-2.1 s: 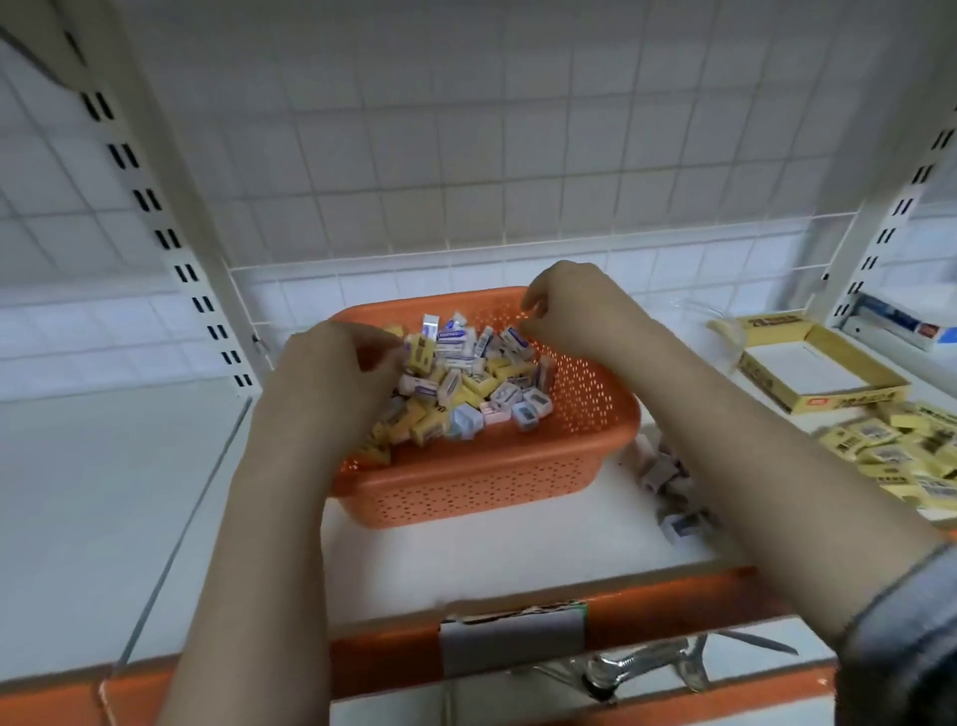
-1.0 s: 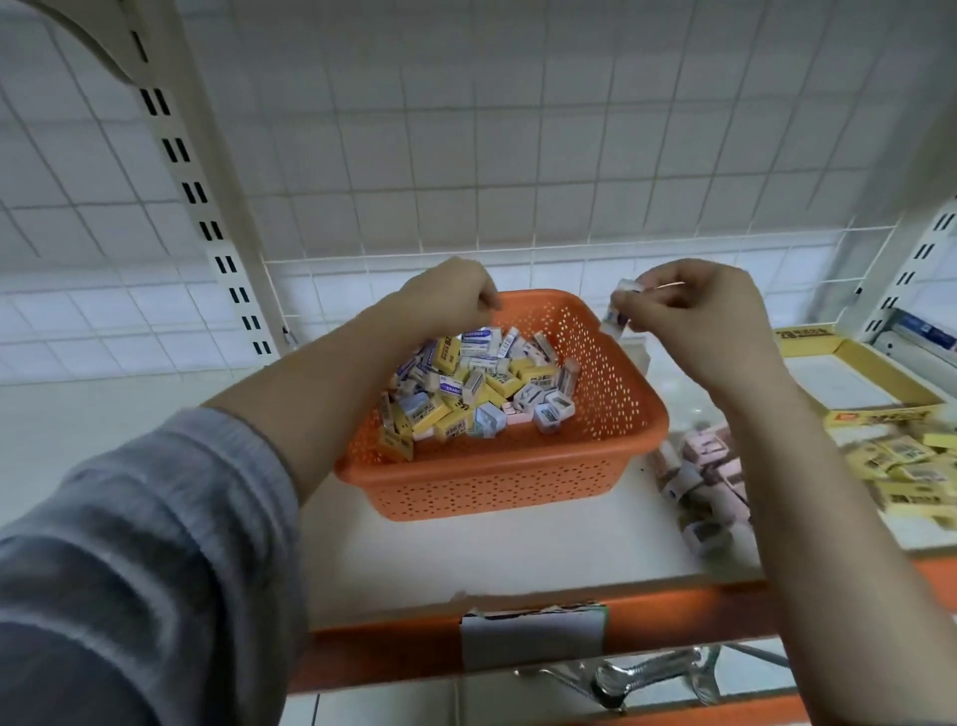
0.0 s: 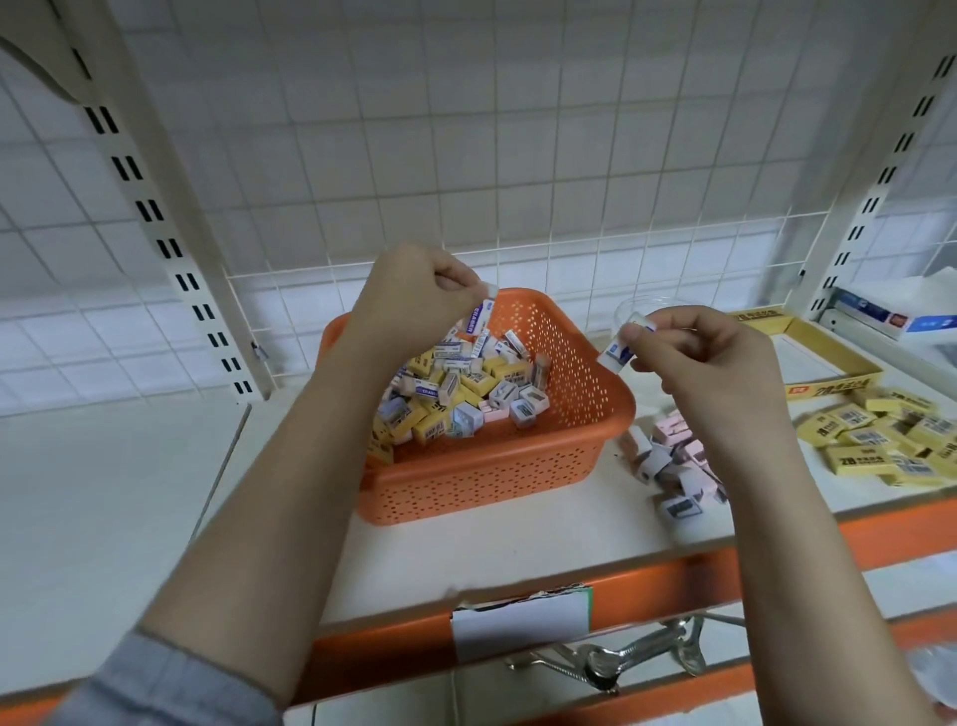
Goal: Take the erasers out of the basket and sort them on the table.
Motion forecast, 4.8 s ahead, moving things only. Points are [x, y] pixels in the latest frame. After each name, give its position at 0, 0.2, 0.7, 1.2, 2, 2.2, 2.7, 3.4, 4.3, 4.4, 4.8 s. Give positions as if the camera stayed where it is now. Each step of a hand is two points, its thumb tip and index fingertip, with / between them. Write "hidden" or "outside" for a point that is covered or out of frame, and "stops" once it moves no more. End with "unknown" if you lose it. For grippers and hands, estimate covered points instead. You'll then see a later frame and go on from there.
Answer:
white eraser with blue sleeve: [625, 343] [677, 347] outside outside outside stops
white eraser with blue sleeve: [480, 314] [518, 337] [819, 413] outside outside stops
white eraser with blue sleeve: hidden hidden hidden hidden hidden hidden hidden hidden [551, 360] [557, 364] [583, 335]
yellow eraser: [422, 362] [422, 362] [422, 362] [422, 362] [422, 362] [422, 362] [422, 362] [422, 362] [422, 357] [423, 356] [439, 317]
left hand: [492, 283]/[485, 284] [520, 307]/[530, 314] [813, 384]/[854, 397] outside outside outside [820, 344]/[806, 338] [391, 369]/[407, 367] [424, 376]/[416, 338] [424, 376]/[411, 345] [460, 331]/[422, 302]
right hand: [627, 326]/[638, 325] [681, 327]/[690, 327] outside outside outside outside outside/[938, 341] [529, 351]/[522, 348] [557, 362]/[558, 346] [561, 368]/[562, 349] [594, 342]/[595, 326]

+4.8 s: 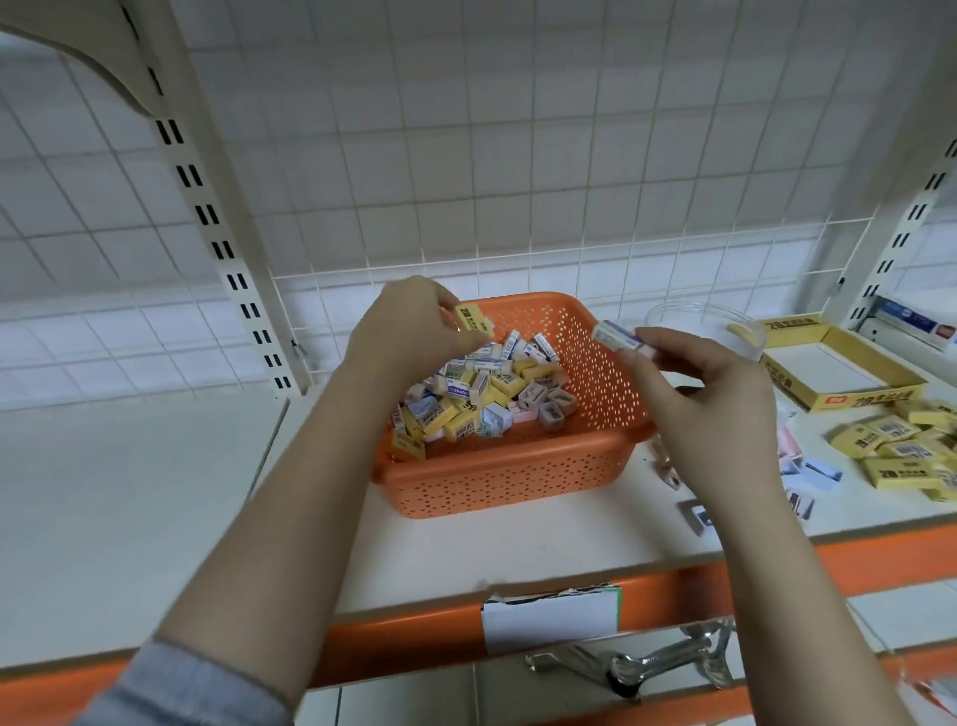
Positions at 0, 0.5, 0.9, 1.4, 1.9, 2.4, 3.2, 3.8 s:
white eraser with blue sleeve: [622, 338] [856, 390] outside outside outside stops
yellow eraser: [474, 319] [677, 363] outside outside [942, 434] hidden hidden hidden
left hand: [495, 333]/[457, 305] [682, 394]/[674, 340] outside outside [924, 434]/[906, 413] [817, 364]/[800, 346] [408, 381]/[412, 366] [455, 351]/[449, 361]
right hand: [628, 346]/[630, 330] [857, 399]/[858, 375] outside outside outside outside/[940, 377] [547, 367]/[543, 362] [553, 332]/[570, 325]

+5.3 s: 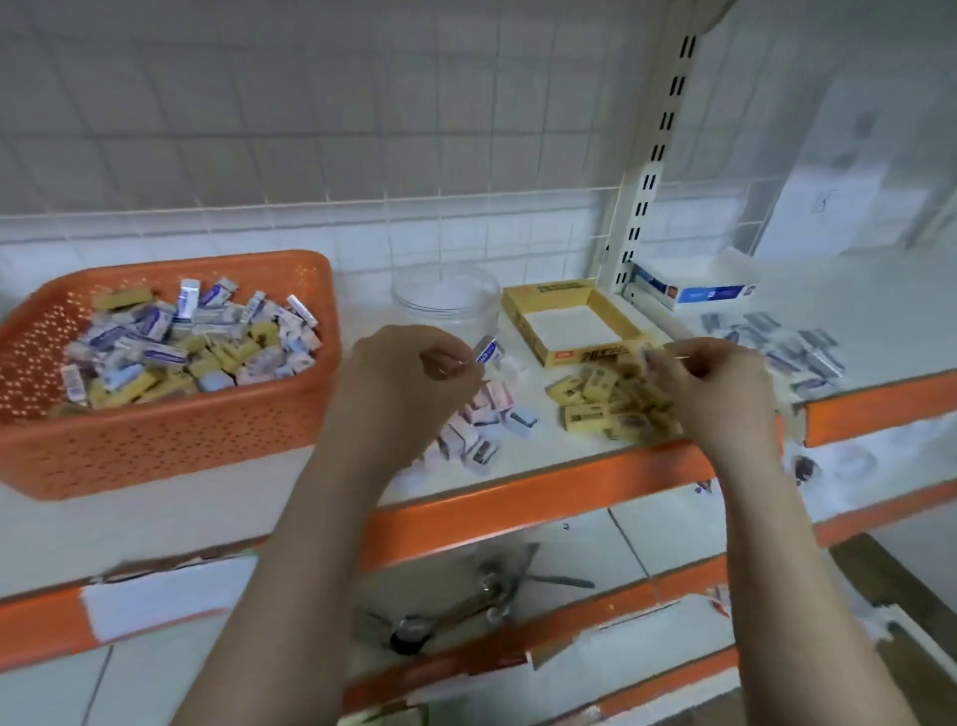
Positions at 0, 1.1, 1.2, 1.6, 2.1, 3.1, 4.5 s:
white eraser with blue sleeve: [484, 352] [767, 318] [764, 322] hidden hidden hidden hidden
yellow eraser: hidden hidden hidden hidden hidden [256, 314] [527, 300]
left hand: [478, 366]/[477, 362] [761, 309]/[749, 314] [758, 315]/[749, 317] [660, 256]/[662, 265] [193, 304]/[203, 300] [53, 310]/[83, 309] [336, 307]/[341, 295]
right hand: [652, 347]/[652, 358] [871, 372]/[855, 373] [872, 373]/[856, 372] [813, 349]/[796, 333] [383, 297]/[383, 256] [256, 312]/[257, 291] [549, 284]/[536, 281]

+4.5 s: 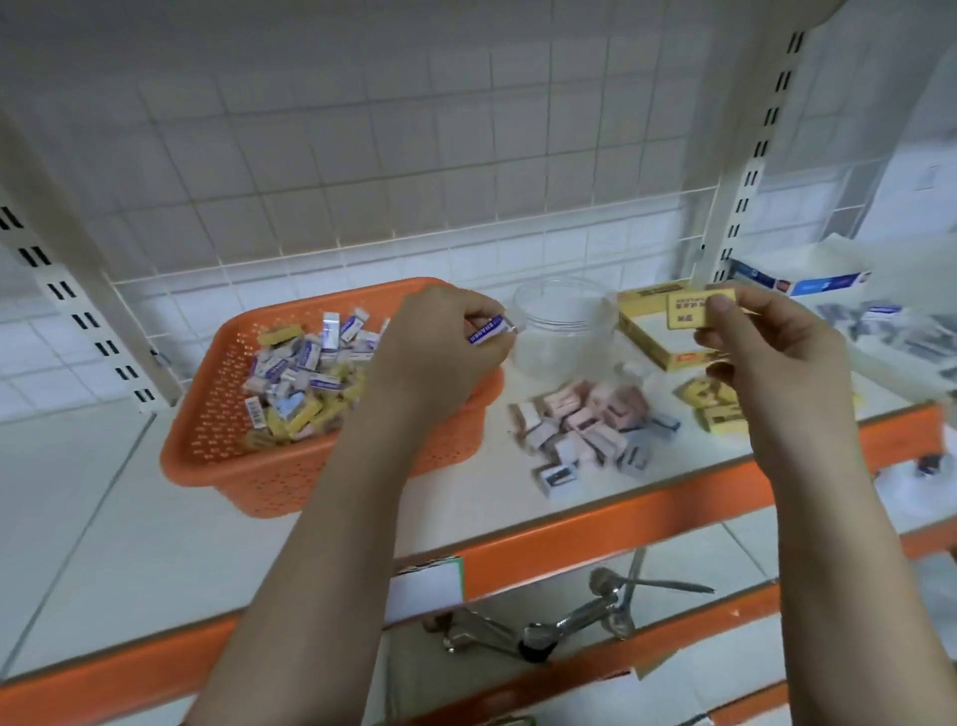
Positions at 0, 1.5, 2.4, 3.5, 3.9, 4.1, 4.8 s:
white eraser with blue sleeve: [489, 329] [920, 325] hidden hidden hidden hidden hidden
white eraser with blue sleeve: hidden hidden hidden [351, 343] [388, 330] [407, 346] [485, 343]
yellow eraser: [280, 335] [280, 335] [280, 335] [280, 335] [287, 332] [290, 330] [344, 349]
left hand: [507, 329]/[505, 318] [942, 332]/[919, 317] [454, 348]/[458, 339] [229, 352]/[243, 342] [287, 328]/[276, 326] [299, 335]/[278, 322] [357, 364]/[352, 312]
right hand: [721, 292]/[712, 290] outside [628, 343]/[623, 287] [358, 348]/[365, 341] [392, 345]/[395, 335] [415, 364]/[412, 351] [485, 348]/[482, 333]

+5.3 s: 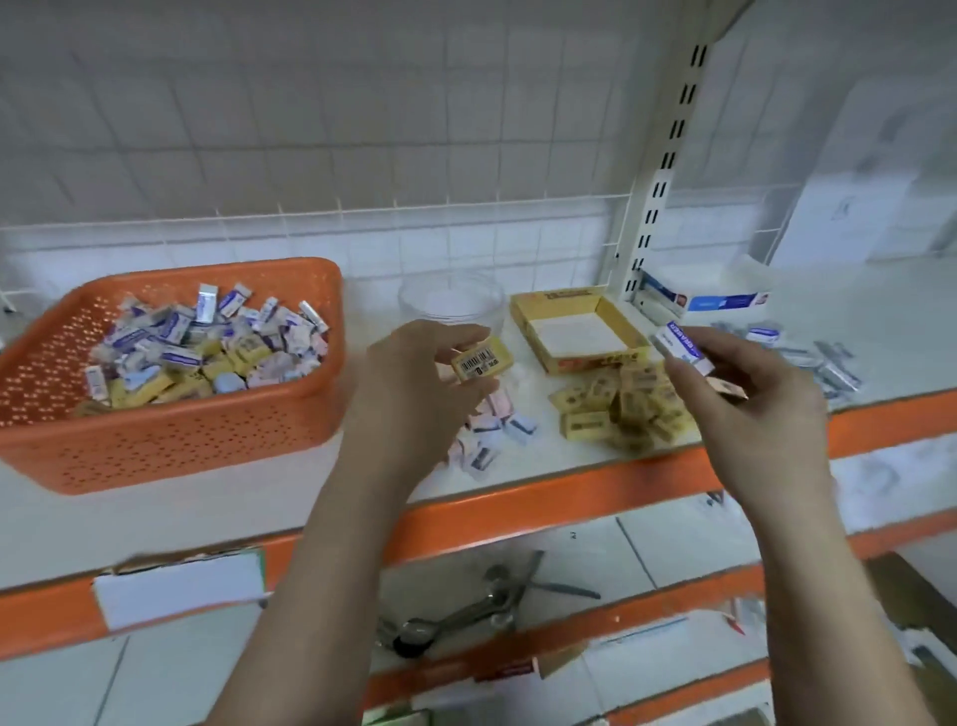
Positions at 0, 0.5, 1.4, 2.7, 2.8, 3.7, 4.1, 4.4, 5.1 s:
white eraser with blue sleeve: [683, 349] [864, 359] hidden hidden hidden hidden hidden hidden hidden
yellow eraser: [480, 361] [638, 368] hidden hidden hidden hidden hidden hidden hidden
yellow eraser: [198, 347] [198, 347] [198, 347] [198, 347] [198, 342] [206, 305] [325, 330] [518, 383] [686, 421]
white eraser with blue sleeve: hidden hidden hidden hidden hidden [177, 325] [180, 329] [335, 356] [587, 376]
left hand: [493, 375]/[489, 318] [645, 376]/[640, 345] [646, 325]/[638, 305] [38, 328]/[60, 303] [39, 330]/[59, 305] [172, 331]/[169, 309] [179, 330]/[177, 309] [339, 355]/[339, 336] [599, 375]/[569, 362]
right hand: [670, 353]/[676, 324] [859, 365]/[846, 343] [770, 315]/[764, 295] [240, 349]/[247, 331] [242, 351]/[251, 331] [245, 314]/[254, 313] [351, 331]/[357, 331] [525, 369]/[533, 370] [684, 408]/[665, 401]

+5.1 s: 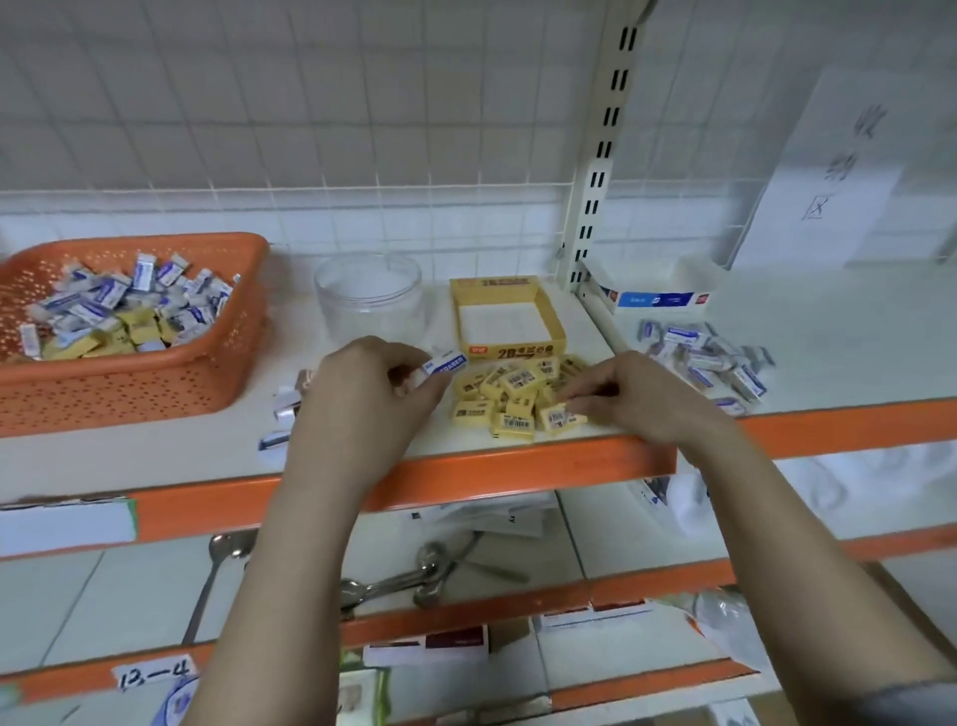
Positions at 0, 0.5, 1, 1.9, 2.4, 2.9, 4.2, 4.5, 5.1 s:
white eraser with blue sleeve: [441, 365] [507, 329] [710, 324] hidden hidden hidden hidden hidden hidden
pale blue pencil sharpener: hidden hidden hidden hidden hidden hidden [310, 313] [372, 346] hidden
light blue pencil sharpener: [153, 353] [153, 353] [153, 353] [153, 353] [153, 353] [153, 353] [120, 266] [172, 297] [312, 335]
left hand: [447, 365]/[429, 350] [513, 330]/[499, 312] [719, 330]/[705, 313] [355, 291]/[360, 281] outside/[5, 279] outside [134, 266]/[130, 252] [189, 303]/[175, 288] [316, 344]/[326, 326]
right hand: [563, 403]/[550, 396] [592, 382]/[590, 376] [798, 400]/[815, 370] [529, 351]/[540, 304] [169, 294]/[175, 261] [194, 339]/[188, 327] [293, 310]/[325, 304] [357, 344]/[386, 332] [383, 366]/[395, 356]

